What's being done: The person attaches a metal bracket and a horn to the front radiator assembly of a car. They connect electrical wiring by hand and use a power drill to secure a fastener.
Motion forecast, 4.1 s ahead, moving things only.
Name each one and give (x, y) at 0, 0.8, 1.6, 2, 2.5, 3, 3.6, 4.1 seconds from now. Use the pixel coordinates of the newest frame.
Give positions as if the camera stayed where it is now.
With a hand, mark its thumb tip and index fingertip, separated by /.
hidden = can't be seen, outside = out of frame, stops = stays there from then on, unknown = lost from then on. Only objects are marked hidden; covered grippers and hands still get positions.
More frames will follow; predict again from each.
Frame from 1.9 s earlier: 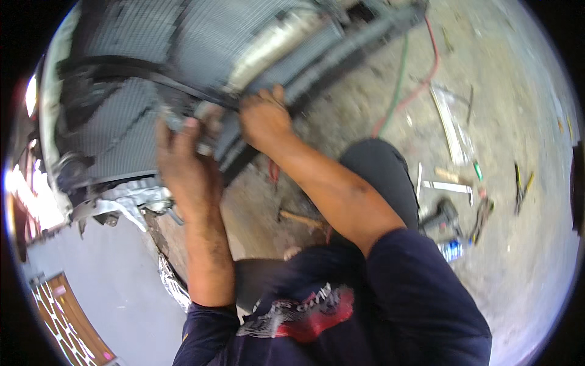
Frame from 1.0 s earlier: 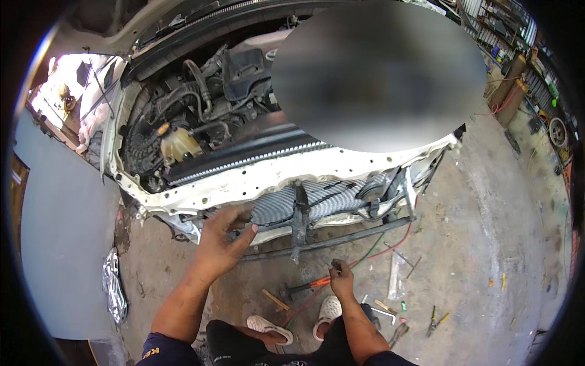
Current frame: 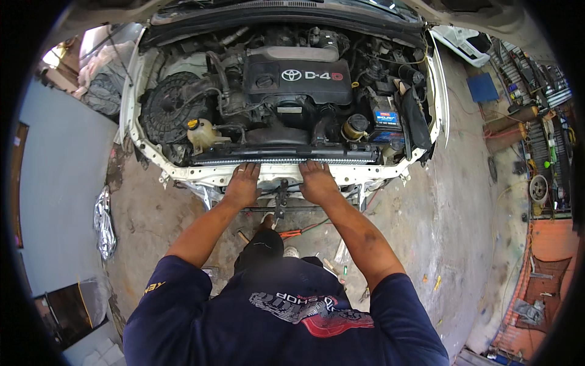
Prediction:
right hand: (304, 185)/(304, 164) (306, 189)/(308, 172) (311, 195)/(318, 183) (311, 196)/(322, 170) (311, 192)/(314, 169) (309, 190)/(314, 169) (304, 188)/(308, 168) (313, 183)/(310, 170)

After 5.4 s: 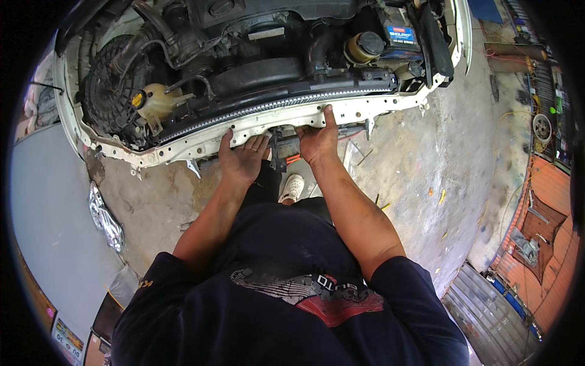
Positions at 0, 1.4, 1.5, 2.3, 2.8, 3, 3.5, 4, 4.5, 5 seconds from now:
left hand: (231, 131)/(251, 129) (232, 130)/(251, 132) (234, 129)/(252, 131) (235, 125)/(249, 127) (235, 128)/(251, 129) (242, 133)/(251, 135) (235, 89)/(237, 85) unknown
right hand: (329, 105)/(317, 104) (300, 137)/(300, 112) (301, 137)/(300, 114) (321, 113)/(313, 113) (322, 117)/(311, 116) (321, 117)/(312, 118) (329, 148)/(323, 148) (339, 193)/(342, 194) (345, 193)/(341, 194) (354, 182)/(352, 181)

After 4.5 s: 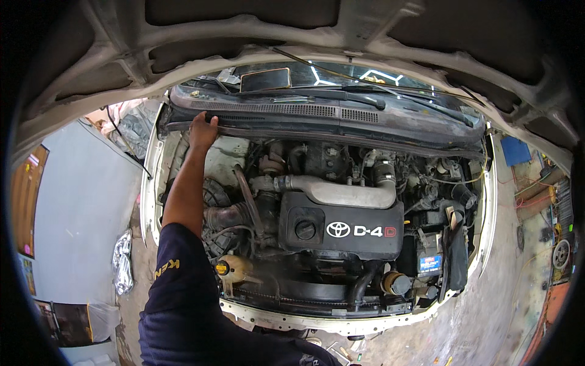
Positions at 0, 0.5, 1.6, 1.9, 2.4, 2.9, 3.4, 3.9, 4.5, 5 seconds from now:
dark metal support bracket: (307, 336) (307, 336) (307, 336) (307, 336) (307, 336) (307, 336) (307, 336) (307, 336) (307, 336) (316, 324)
small metal bolt: hidden hidden (203, 95) (204, 94) (202, 92) (199, 90) (229, 259) outside (303, 338) (310, 308)
left hand: (212, 116)/(202, 111) (197, 101)/(192, 96) (199, 94)/(200, 93) (201, 94)/(204, 91) (205, 96)/(204, 93) (197, 96)/(201, 97) (301, 322)/(298, 317) outside (284, 324)/(288, 313) (305, 309)/(307, 299)
right hand: outside (359, 361)/(358, 360) (361, 365)/(361, 361) outside/(357, 363) outside/(361, 365) (356, 358)/(361, 357) (324, 356)/(330, 349) outside (307, 334)/(310, 335) (307, 309)/(312, 309)

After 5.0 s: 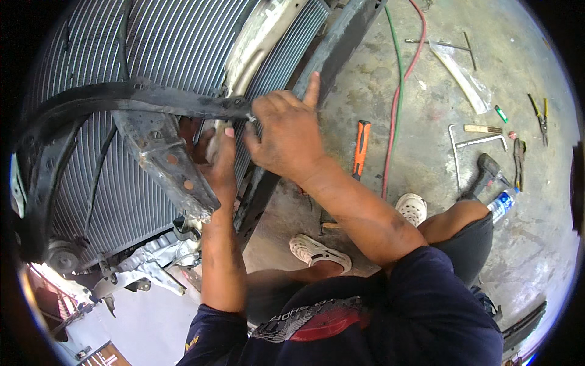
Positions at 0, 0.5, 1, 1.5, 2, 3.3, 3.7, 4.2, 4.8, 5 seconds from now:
dark metal support bracket: (142, 108) (131, 120) (135, 122) (130, 120) (124, 118) (114, 116) (123, 114) stops
small metal bolt: (250, 117) (242, 120) (241, 107) (235, 106) (236, 102) hidden hidden (237, 107) stops
left hand: (222, 130)/(192, 115) (214, 117)/(187, 108) (219, 112)/(200, 107) (224, 113)/(205, 114) (221, 115)/(197, 114) (237, 111)/(207, 110) (235, 116)/(208, 116) (226, 116)/(205, 116) (226, 115)/(203, 117) (228, 114)/(209, 119)
right hand: (249, 128)/(259, 114) (248, 131)/(253, 117) (247, 115)/(253, 109) (248, 114)/(255, 108) (240, 111)/(251, 112) (244, 100)/(259, 106) (243, 104)/(258, 108) (239, 106)/(253, 109) (243, 113)/(251, 113) (244, 113)/(250, 113)

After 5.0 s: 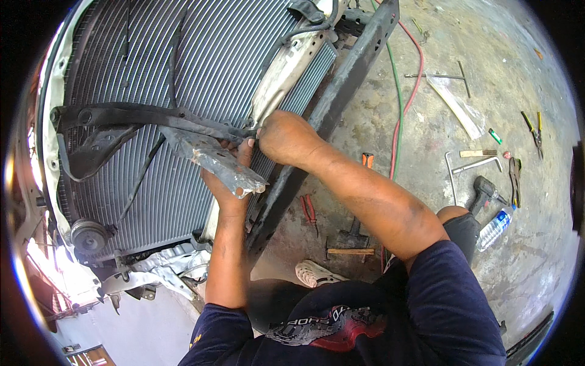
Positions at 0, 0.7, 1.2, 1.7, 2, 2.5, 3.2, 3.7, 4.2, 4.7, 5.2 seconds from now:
dark metal support bracket: (169, 124) (163, 125) (177, 126) (168, 114) (175, 113) (163, 126) stops
black wiring harness with connector: (159, 143) (159, 143) (159, 143) (159, 143) (159, 143) (172, 157) (190, 181) (208, 232) (200, 189) (209, 197) (217, 212)
left hand: (251, 140)/(234, 143) (255, 142)/(235, 146) (264, 138)/(240, 141) (263, 138)/(237, 125) (263, 136)/(242, 121) (226, 134)/(213, 127) (217, 171)/(206, 169) (227, 224)/(216, 215) (217, 182)/(206, 175) (229, 188)/(218, 177) (246, 216)/(232, 199)
right hand: (264, 140)/(269, 140) (260, 134)/(272, 137) (267, 129)/(281, 136) (279, 121)/(286, 129) (292, 112)/(295, 116) (262, 105)/(266, 111) (266, 105)/(268, 98) (263, 105)/(264, 99) (270, 87)/(264, 70) (280, 80)/(277, 74) (269, 102)/(264, 94)

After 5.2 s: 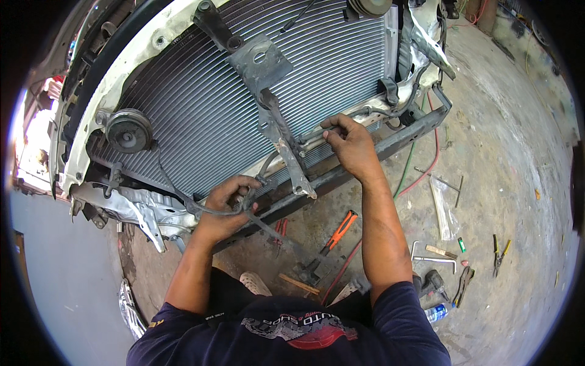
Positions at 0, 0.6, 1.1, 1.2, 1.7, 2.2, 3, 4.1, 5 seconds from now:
black wiring harness with connector: (253, 190) (259, 182) (260, 178) (257, 178) (250, 169) (259, 169) (266, 178) (221, 134) (224, 122)
left hand: (258, 207)/(256, 187) (260, 191)/(255, 186) (267, 186)/(260, 179) (269, 185)/(264, 178) (256, 181)/(254, 175) (256, 182)/(252, 175) (291, 178)/(280, 165) (263, 133)/(261, 115) (245, 131)/(241, 118)
right hand: (326, 135)/(324, 126) (375, 117)/(379, 106) (378, 101)/(372, 93) (379, 100)/(374, 94) (376, 101)/(371, 97) (371, 98)/(364, 95) (376, 120)/(372, 102) (319, 44)/(321, 34) (283, 115)/(281, 101)

